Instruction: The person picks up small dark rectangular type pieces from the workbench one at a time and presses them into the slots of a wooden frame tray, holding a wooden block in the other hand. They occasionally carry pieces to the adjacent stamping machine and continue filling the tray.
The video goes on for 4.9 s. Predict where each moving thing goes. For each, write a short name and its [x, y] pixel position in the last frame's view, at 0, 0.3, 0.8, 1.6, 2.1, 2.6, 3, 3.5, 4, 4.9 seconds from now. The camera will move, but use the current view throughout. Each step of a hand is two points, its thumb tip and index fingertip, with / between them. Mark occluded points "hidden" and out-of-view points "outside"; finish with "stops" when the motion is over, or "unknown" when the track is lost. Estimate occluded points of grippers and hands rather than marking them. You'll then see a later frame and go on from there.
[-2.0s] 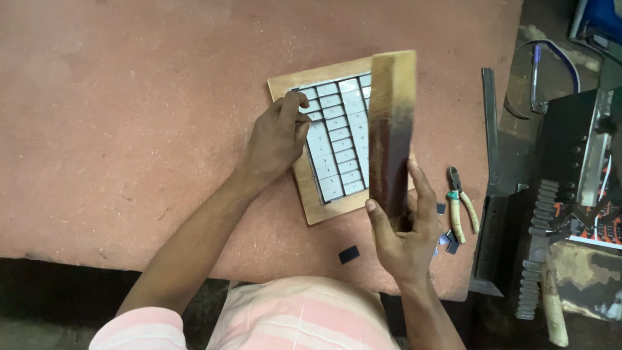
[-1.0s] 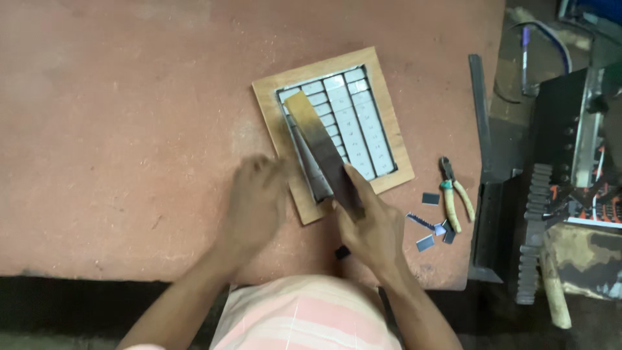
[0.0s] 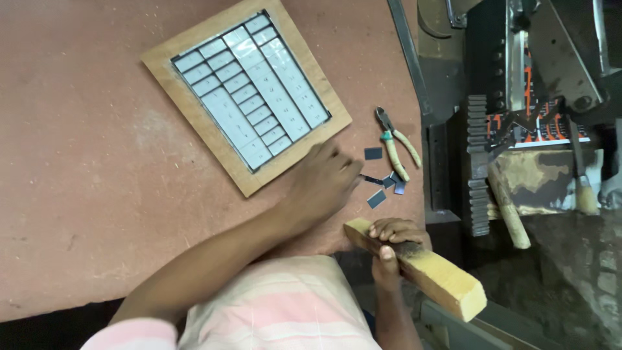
long wooden block with dark middle: [415, 269] [419, 263] [411, 224] [299, 127] [296, 111] [299, 108] [287, 93] [274, 116] [271, 112] [288, 124]
small dark rectangular metal piece: [373, 154] hidden hidden [218, 91] [218, 94] [218, 94] [221, 94] [211, 92] stops
left hand: [358, 183]/[357, 168] [373, 148]/[372, 148] [373, 142]/[376, 136] [212, 101]/[219, 93] [213, 98]/[205, 79] [216, 97]/[203, 79] [216, 95]/[205, 76] [207, 117]/[200, 90] [226, 149]/[224, 143] [217, 150]/[217, 144]
right hand: [383, 248]/[396, 241] [386, 242]/[398, 233] [374, 215]/[388, 205] [304, 181]/[321, 144] [297, 156]/[314, 115] [299, 166]/[322, 121] [285, 147]/[306, 102] [281, 165]/[296, 123] [269, 143]/[269, 107] [297, 172]/[314, 132]

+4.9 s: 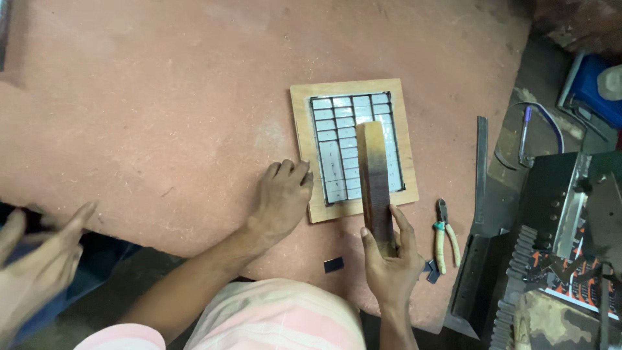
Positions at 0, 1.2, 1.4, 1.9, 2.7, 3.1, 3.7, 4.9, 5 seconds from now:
long wooden block with dark middle: [375, 190] outside outside outside outside outside outside [383, 189] [395, 197]
small dark rectangular metal piece: [413, 281] [413, 281] hidden hidden hidden [416, 264] hidden [330, 146] [330, 147]
left hand: [305, 182]/[307, 177] [406, 293]/[403, 278] [409, 281]/[407, 278] [413, 268]/[410, 265] [404, 263]/[403, 260] [405, 269]/[400, 265] [404, 276]/[410, 260] [325, 151]/[325, 150] [325, 152]/[325, 151]
right hand: [364, 230]/[394, 205] outside outside [423, 326]/[434, 324] [421, 322]/[435, 321] [421, 319]/[434, 317] [420, 321]/[434, 318] [364, 232]/[400, 202] [370, 238]/[408, 212]

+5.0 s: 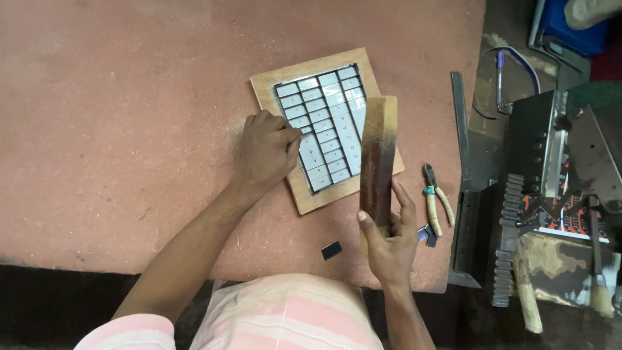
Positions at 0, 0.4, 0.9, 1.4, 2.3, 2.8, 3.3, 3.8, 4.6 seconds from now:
long wooden block with dark middle: [378, 170] [364, 172] [350, 158] [322, 178] [458, 337] [471, 340] [469, 313] [460, 278] [346, 169]
small dark rectangular metal piece: hidden hidden hidden hidden hidden [436, 238] [375, 209] [304, 174] [308, 143]
left hand: [300, 138]/[300, 136] [299, 140]/[299, 141] [301, 142]/[300, 141] [277, 183]/[283, 165] [360, 265]/[372, 252] [447, 248]/[438, 225] [434, 222]/[432, 215] [299, 180]/[302, 172] [304, 147]/[310, 140]
right hand: [360, 215]/[393, 182] [353, 222]/[386, 189] [342, 201]/[368, 167] [332, 226]/[344, 191] [435, 297]/[440, 301] [441, 305]/[446, 302] [429, 286]/[437, 284] [416, 260]/[431, 257] [349, 211]/[369, 180]

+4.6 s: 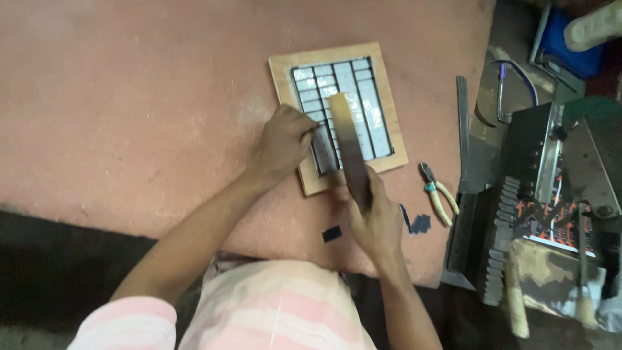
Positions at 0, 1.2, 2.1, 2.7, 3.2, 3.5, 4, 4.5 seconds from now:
long wooden block with dark middle: [351, 156] [359, 147] [395, 151] [355, 153] [344, 162] [346, 169] [367, 176] [456, 314]
left hand: [313, 129]/[319, 124] [307, 119]/[323, 88] [316, 127]/[319, 107] [319, 130]/[323, 104] [301, 189]/[311, 174] [300, 190]/[307, 171] [303, 192]/[312, 175] [430, 227]/[430, 217]
right hand: [351, 197]/[373, 168] [354, 172]/[375, 140] [373, 198]/[409, 171] [354, 195]/[374, 167] [348, 205]/[365, 176] [349, 209]/[366, 183] [365, 219]/[394, 201] [425, 279]/[439, 280]

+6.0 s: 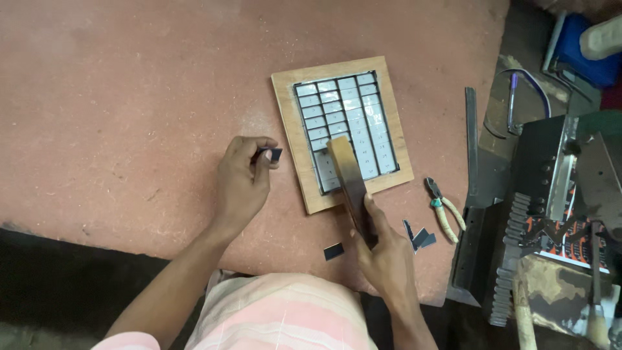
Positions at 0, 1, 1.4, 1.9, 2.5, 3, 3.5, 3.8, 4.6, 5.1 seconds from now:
long wooden block with dark middle: [352, 192] [397, 227] [397, 228] [396, 228] [398, 228] [401, 227] [404, 232] stops
hammer with pale wooden handle: [523, 306] [523, 306] [523, 306] [523, 306] [523, 306] [523, 306] [523, 305] [528, 293] [522, 306] [515, 310]
small dark rectangular metal piece: [273, 155] [323, 156] [323, 157] [321, 157] [319, 157] [318, 158] [395, 203] [486, 268] [487, 261] [473, 250]
left hand: [268, 152]/[274, 142] [319, 152]/[327, 149] [322, 156]/[328, 150] [320, 153]/[326, 148] [320, 155]/[325, 146] [319, 156]/[322, 148] [388, 201]/[388, 194] [484, 266]/[483, 264] [486, 262]/[479, 267] [477, 253]/[479, 242]
right hand: [353, 233]/[369, 196] [381, 255]/[409, 241] [381, 255]/[408, 242] [380, 256]/[409, 242] [381, 256]/[410, 242] [382, 252]/[413, 240] [515, 294]/[539, 292] [522, 295]/[533, 291] [513, 302]/[523, 290] [504, 305]/[513, 295]

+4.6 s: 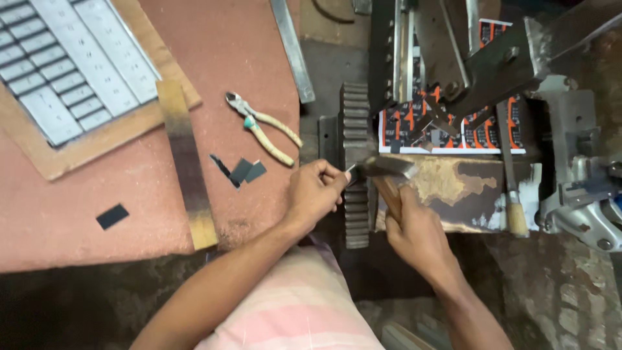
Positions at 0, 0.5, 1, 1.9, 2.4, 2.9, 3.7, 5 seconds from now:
long wooden block with dark middle: [187, 165] [187, 165] [187, 165] [187, 165] [188, 155] [134, 165] [11, 109] [39, 124]
hammer with pale wooden handle: [398, 212] [398, 219] [391, 213] [415, 198] [383, 215] stops
small dark rectangular metal piece: [352, 172] [332, 164] [354, 163] [272, 167] [31, 129] [42, 92] [51, 104] [46, 104]
left hand: [348, 174]/[342, 182] [332, 166]/[335, 153] [347, 164]/[334, 168] [261, 168]/[263, 158] [25, 140]/[19, 131] [42, 101]/[47, 99] [46, 112]/[53, 115] [54, 220]/[37, 171]
right hand: [391, 211]/[399, 194] [389, 217]/[398, 203] [387, 213]/[396, 194] [412, 193]/[424, 181] [201, 199]/[226, 166] [156, 200]/[175, 181] [87, 168]/[92, 113] [109, 193]/[130, 144]

